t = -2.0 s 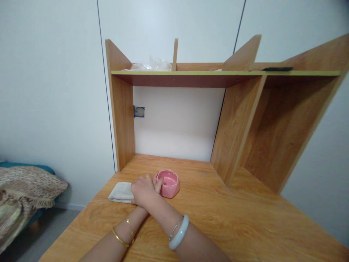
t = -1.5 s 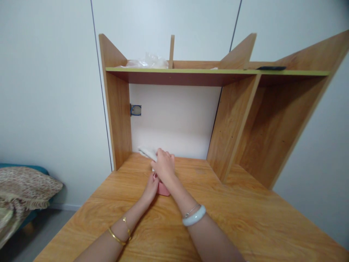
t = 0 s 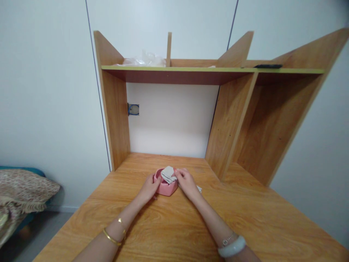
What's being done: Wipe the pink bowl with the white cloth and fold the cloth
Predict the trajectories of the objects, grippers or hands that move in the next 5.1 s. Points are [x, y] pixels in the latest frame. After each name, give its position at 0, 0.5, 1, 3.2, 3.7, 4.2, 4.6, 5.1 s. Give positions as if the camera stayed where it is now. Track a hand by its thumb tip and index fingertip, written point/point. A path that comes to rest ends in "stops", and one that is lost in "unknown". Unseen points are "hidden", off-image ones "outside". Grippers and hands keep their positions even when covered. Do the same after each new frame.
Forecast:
pink bowl: [165, 184] [171, 185] [172, 181] [170, 176] [168, 179] stops
white cloth: [171, 176] [188, 190] hidden hidden [180, 192] stops
left hand: [163, 177]/[161, 175] [166, 181]/[166, 177] [166, 177]/[157, 171] [175, 189]/[167, 181] [171, 187]/[165, 174] [169, 186]/[162, 169] [173, 189]/[163, 170] [171, 189]/[163, 168]
right hand: [175, 171]/[173, 177] [177, 184]/[177, 177] unknown

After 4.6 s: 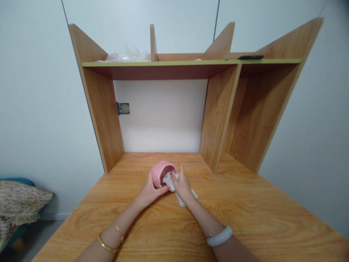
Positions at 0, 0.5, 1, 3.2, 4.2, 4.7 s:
white cloth: [174, 186] [175, 186] [175, 188] hidden [178, 194] [178, 195]
left hand: [167, 184]/[156, 167] [164, 184]/[156, 165] [161, 181]/[154, 165] [162, 184]/[154, 164] [162, 179]/[149, 160] [167, 184]/[157, 172]

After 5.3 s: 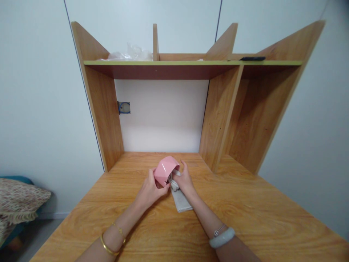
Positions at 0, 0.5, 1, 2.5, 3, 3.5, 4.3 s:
pink bowl: [166, 170] [162, 174] [166, 169] [160, 177] [167, 167] [164, 172] [162, 176]
left hand: [169, 185]/[159, 170] [163, 183]/[155, 168] [168, 183]/[160, 169] [161, 178]/[157, 169] [169, 183]/[161, 169] [169, 186]/[159, 167] [162, 183]/[155, 166]
right hand: [170, 172]/[181, 160] [171, 173]/[179, 160] [177, 171]/[182, 159] [172, 175]/[174, 161] [178, 171]/[181, 160] [172, 174]/[179, 162] [172, 174]/[177, 161]

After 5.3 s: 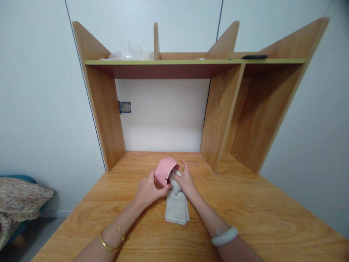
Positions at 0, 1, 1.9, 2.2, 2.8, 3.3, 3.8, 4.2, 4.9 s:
left hand: [169, 186]/[160, 173] [168, 181]/[155, 163] [163, 184]/[156, 165] [163, 181]/[157, 164] [168, 182]/[158, 166] [166, 186]/[158, 166] [164, 183]/[156, 167] [169, 182]/[157, 163] [166, 183]/[156, 163]

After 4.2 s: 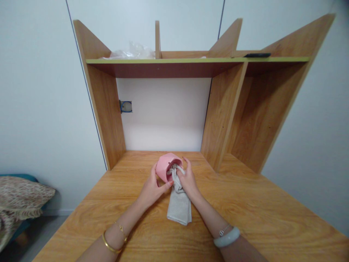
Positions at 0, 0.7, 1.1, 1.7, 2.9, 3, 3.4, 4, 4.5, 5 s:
pink bowl: [168, 167] [166, 170] [164, 174] [168, 166] [166, 172] [165, 172] [168, 167] [167, 167] [165, 172] [166, 168]
left hand: [171, 182]/[158, 163] [167, 183]/[157, 162] [164, 184]/[158, 165] [170, 182]/[157, 161] [167, 186]/[160, 165] [166, 185]/[159, 165] [168, 180]/[157, 163] [168, 183]/[159, 175] [164, 182]/[157, 169] [165, 176]/[158, 165]

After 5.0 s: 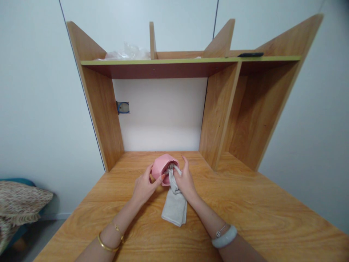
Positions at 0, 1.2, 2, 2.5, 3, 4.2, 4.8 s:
pink bowl: [164, 168] [164, 172] [154, 167] [160, 166] [159, 166] [186, 160] [199, 163]
white cloth: [174, 200] [174, 203] [175, 191] [161, 188] [159, 183] stops
left hand: [163, 177]/[156, 165] [165, 184]/[159, 170] [148, 169]/[149, 178] [154, 169]/[154, 172] [154, 169]/[153, 173] [149, 167]/[149, 162] [150, 167]/[151, 163]
right hand: [176, 170]/[182, 157] [172, 172]/[183, 157] [179, 167]/[181, 165] [168, 171]/[169, 168] [176, 162]/[172, 165] [188, 165]/[192, 161] [200, 164]/[203, 162]

